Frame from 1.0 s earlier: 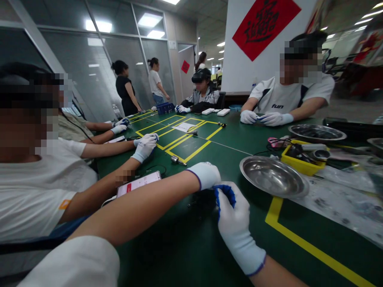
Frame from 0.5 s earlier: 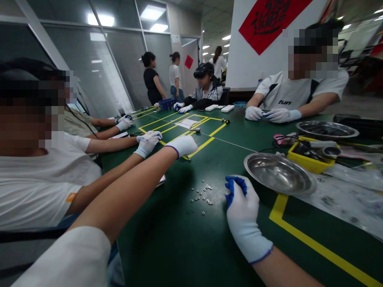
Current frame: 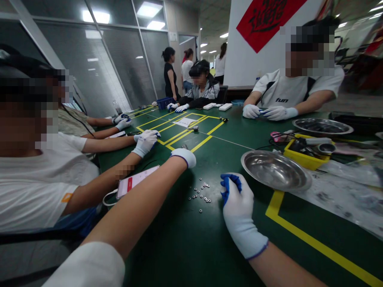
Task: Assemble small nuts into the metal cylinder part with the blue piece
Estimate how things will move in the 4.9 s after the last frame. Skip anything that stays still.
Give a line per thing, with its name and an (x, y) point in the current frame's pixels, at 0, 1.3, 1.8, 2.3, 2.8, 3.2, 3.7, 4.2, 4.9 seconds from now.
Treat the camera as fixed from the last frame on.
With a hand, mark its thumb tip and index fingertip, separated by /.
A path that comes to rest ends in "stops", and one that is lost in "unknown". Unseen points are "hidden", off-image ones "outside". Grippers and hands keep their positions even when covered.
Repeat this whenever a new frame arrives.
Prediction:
metal cylinder part with blue piece: (184, 147) hidden (214, 166) (223, 179) (221, 178) (213, 178) (207, 183) (207, 184) (206, 186)
left hand: (196, 166)/(194, 159) (203, 160)/(198, 150) (214, 179)/(217, 162) (190, 176)/(197, 172) (193, 190)/(195, 191) (192, 186)/(195, 184) (204, 183)/(206, 179) (208, 189)/(207, 185) (209, 195)/(207, 195)
right hand: (225, 175)/(222, 176) (224, 176)/(221, 177) (216, 181)/(221, 167) (223, 184)/(224, 177) (225, 188)/(225, 181) (218, 186)/(217, 184) (209, 190)/(209, 190) (207, 191)/(207, 194) (202, 195)/(205, 195)

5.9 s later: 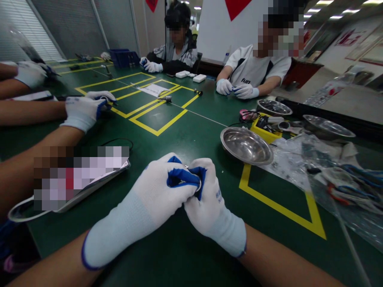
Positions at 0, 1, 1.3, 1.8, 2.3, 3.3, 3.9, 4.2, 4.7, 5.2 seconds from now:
metal cylinder part with blue piece: (196, 183) (196, 181) (197, 183) (196, 185) (193, 189) (193, 185) (193, 185) (192, 184) (193, 178) (202, 169)
left hand: (197, 183)/(191, 192) (197, 182)/(191, 188) (193, 182)/(191, 186) (193, 186)/(188, 188) (190, 190)/(187, 192) (191, 185)/(190, 191) (194, 183)/(189, 195) (190, 184)/(190, 193) (190, 178)/(188, 179) (172, 175)/(174, 170)
right hand: (187, 188)/(190, 173) (188, 187)/(192, 173) (187, 187)/(191, 173) (184, 188)/(189, 177) (180, 192)/(186, 181) (181, 187)/(184, 176) (181, 186)/(183, 173) (184, 185)/(184, 167) (185, 180)/(187, 164) (192, 165)/(201, 158)

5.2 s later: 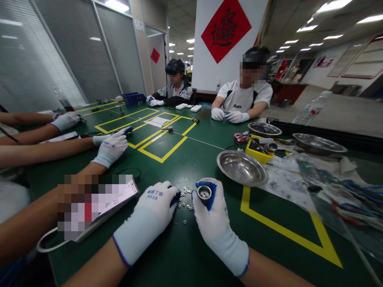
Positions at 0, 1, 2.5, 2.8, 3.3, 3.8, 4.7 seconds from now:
metal cylinder part with blue piece: (204, 193) (201, 190) (195, 205) (196, 203) (196, 200) (200, 195) (204, 190)
left hand: (178, 201)/(179, 196) (176, 199)/(178, 192) (197, 205)/(196, 213) (196, 204)/(195, 214) (198, 210)/(197, 212) (202, 227)/(201, 179) (181, 201)/(185, 199)
right hand: (194, 190)/(203, 182) (191, 190)/(195, 180) (185, 209)/(185, 203) (188, 211)/(185, 202) (185, 203)/(185, 202) (189, 194)/(191, 195) (192, 187)/(194, 188)

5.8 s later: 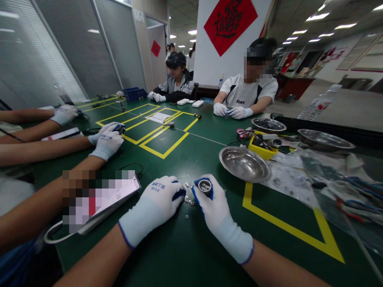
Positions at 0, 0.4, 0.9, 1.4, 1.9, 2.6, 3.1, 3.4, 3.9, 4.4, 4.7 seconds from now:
metal cylinder part with blue piece: (205, 186) (205, 187) (201, 191) (199, 199) (197, 202) (197, 198) (197, 198) (197, 199) (198, 199) (200, 197) (200, 193)
left hand: (183, 196)/(184, 197) (182, 199)/(185, 199) (185, 186)/(188, 180) (197, 199)/(194, 201) (201, 205)/(199, 212) (199, 201)/(194, 210) (196, 199)/(193, 207) (198, 201)/(194, 209) (198, 200)/(191, 198) (197, 195)/(196, 180) (205, 211)/(202, 188)
right hand: (192, 183)/(194, 186) (192, 184)/(194, 185) (189, 191)/(190, 190) (185, 200)/(189, 199) (181, 203)/(184, 199) (188, 204)/(187, 195) (190, 203)/(190, 194) (191, 202)/(191, 193) (191, 203)/(192, 192) (192, 196)/(197, 183) (187, 200)/(205, 172)

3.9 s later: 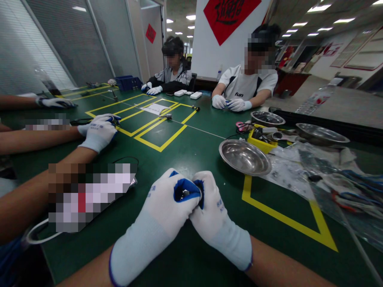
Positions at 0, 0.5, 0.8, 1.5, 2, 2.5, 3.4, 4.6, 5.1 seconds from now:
metal cylinder part with blue piece: (197, 193) (200, 191) (200, 187) (171, 150) (170, 125) (170, 121) (173, 122) (176, 149) (178, 150)
left hand: (198, 194)/(190, 192) (198, 189)/(195, 174) (206, 205)/(202, 182) (173, 155)/(169, 145) (172, 128)/(172, 126) (172, 126)/(172, 123) (174, 128)/(174, 124) (179, 155)/(174, 147) (180, 156)/(175, 147)
right hand: (190, 196)/(191, 186) (191, 190)/(197, 176) (186, 194)/(204, 165) (194, 180)/(196, 164) (193, 181)/(192, 166) (192, 182)/(191, 168) (191, 180)/(189, 169) unknown

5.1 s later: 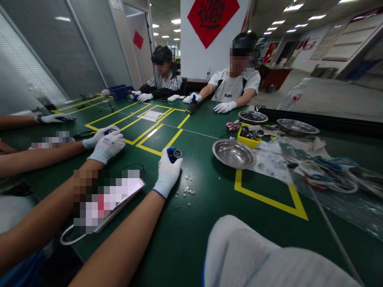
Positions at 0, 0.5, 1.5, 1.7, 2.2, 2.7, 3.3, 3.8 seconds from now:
metal cylinder part with blue piece: (177, 154) (178, 155) (193, 176) (193, 173) (195, 172) stops
left hand: (180, 159)/(175, 151) (180, 160)/(176, 153) (195, 182)/(193, 168) (195, 180)/(194, 167) (198, 179)/(197, 168) stops

